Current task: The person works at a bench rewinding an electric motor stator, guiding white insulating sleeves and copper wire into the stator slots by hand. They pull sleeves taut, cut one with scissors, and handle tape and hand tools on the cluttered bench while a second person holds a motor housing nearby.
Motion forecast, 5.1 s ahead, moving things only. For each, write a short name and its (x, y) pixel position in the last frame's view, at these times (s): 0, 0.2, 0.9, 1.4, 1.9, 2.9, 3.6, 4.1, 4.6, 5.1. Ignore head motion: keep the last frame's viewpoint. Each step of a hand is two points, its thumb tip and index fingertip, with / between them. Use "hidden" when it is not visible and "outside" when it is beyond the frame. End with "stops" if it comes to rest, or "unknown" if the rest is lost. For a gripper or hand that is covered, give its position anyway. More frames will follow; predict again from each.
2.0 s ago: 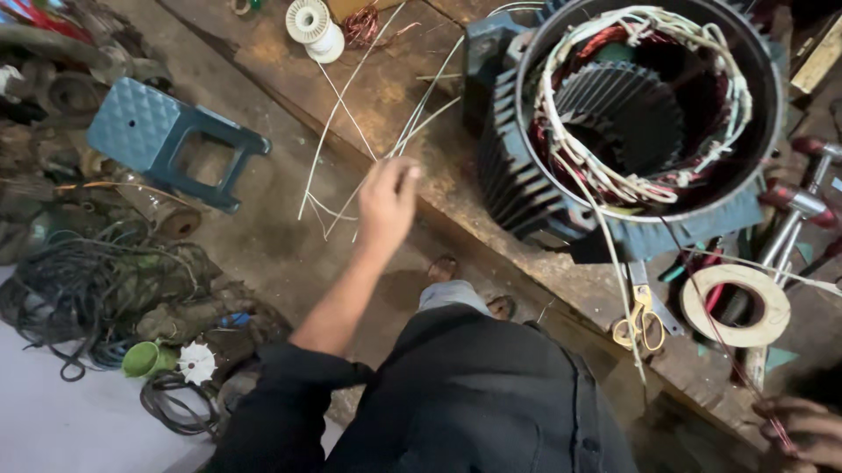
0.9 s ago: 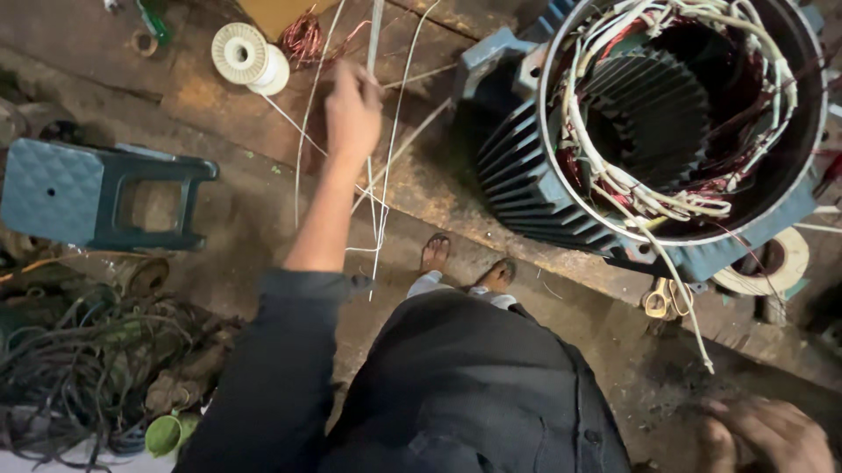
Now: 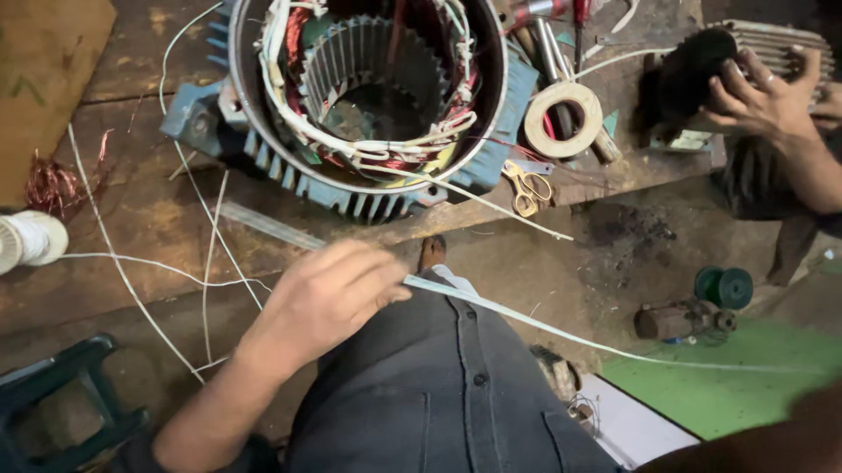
gold-handled scissors: (521, 184) (521, 184) (521, 184) (521, 184) (521, 184) (521, 184) (514, 178) (465, 230) (390, 309) (258, 289)
long greenish-white insulating sleeve: (487, 305) (575, 260) (543, 156) (549, 131) (618, 125) (606, 159) (290, 268) (74, 342) (199, 202) (148, 229)
left hand: (401, 295)/(402, 264) (460, 278)/(475, 229) (414, 150)/(444, 115) (444, 153)/(442, 146) (451, 153)/(453, 140) (623, 268)/(629, 256) unknown
right hand: (786, 311)/(820, 277) (618, 299)/(623, 268) (593, 187)/(602, 178) (599, 167)/(605, 151) (639, 145)/(649, 137) (606, 280)/(612, 274) (545, 195)/(542, 173) (657, 207)/(650, 199) (408, 359)/(423, 328) (263, 326)/(291, 306)

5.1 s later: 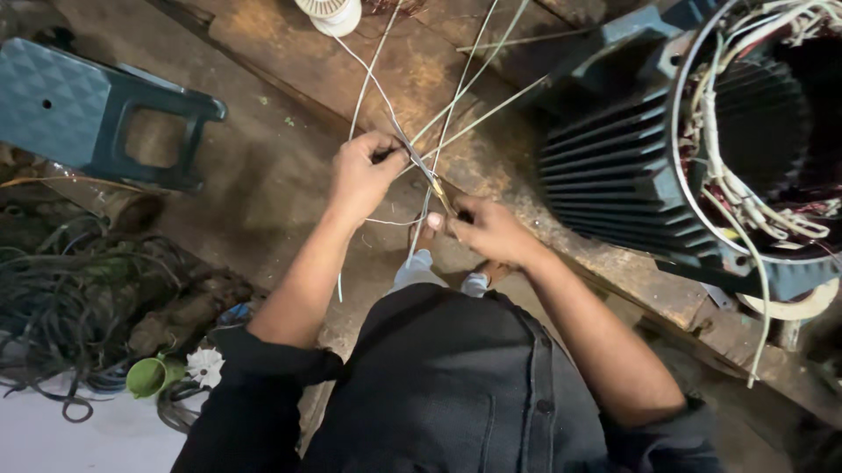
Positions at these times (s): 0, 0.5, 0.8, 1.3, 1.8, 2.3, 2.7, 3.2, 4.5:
gold-handled scissors: (437, 189) (462, 120) (461, 147) stops
long greenish-white insulating sleeve: (467, 83) (504, 23) (559, 105) outside outside outside outside outside hidden
copper lead wire: hidden hidden hidden (825, 270) (817, 325) outside (839, 344) (822, 276) hidden
short cream insulating sleeve: (441, 145) (318, 226) (387, 175) stops
left hand: (403, 155)/(401, 152) (420, 184)/(417, 179) (561, 319)/(576, 323) (833, 268)/outside (791, 253)/(835, 250) (787, 252)/(830, 252) (804, 271)/(832, 264) outside outside
right hand: (440, 225)/(457, 226) (458, 163)/(458, 166) (579, 289)/(540, 293) outside outside outside outside outside/(833, 287) outside

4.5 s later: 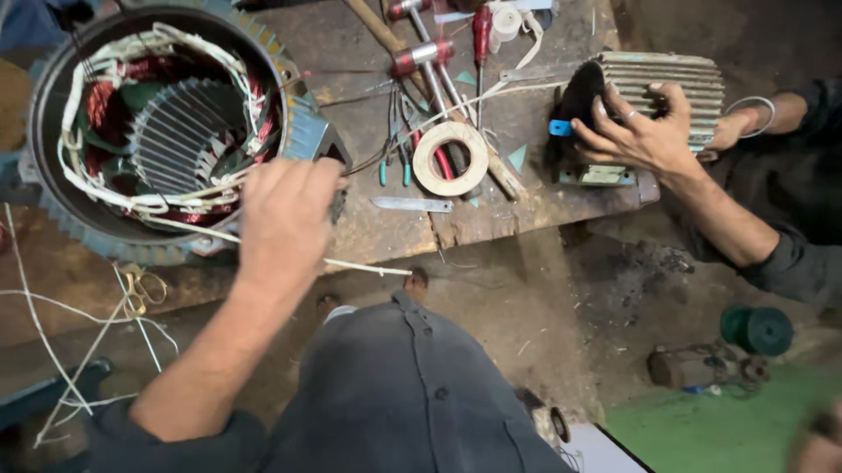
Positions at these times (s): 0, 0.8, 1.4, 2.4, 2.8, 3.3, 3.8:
long greenish-white insulating sleeve: hidden (797, 359) (721, 321) outside outside outside (822, 379)
copper lead wire: hidden hidden (481, 257) (452, 254) (450, 254) stops
left hand: (339, 191)/(339, 181) (739, 417)/(759, 401) (375, 243)/(368, 215) (658, 325)/(668, 308) (656, 325)/(660, 309) (654, 323)/(656, 307) (654, 321)/(652, 303)
right hand: (737, 209)/(712, 227) (686, 309)/(678, 299) (639, 300)/(646, 287) (694, 325)/(713, 328) (691, 333)/(711, 331) (686, 332)/(705, 329) (679, 332)/(696, 333)

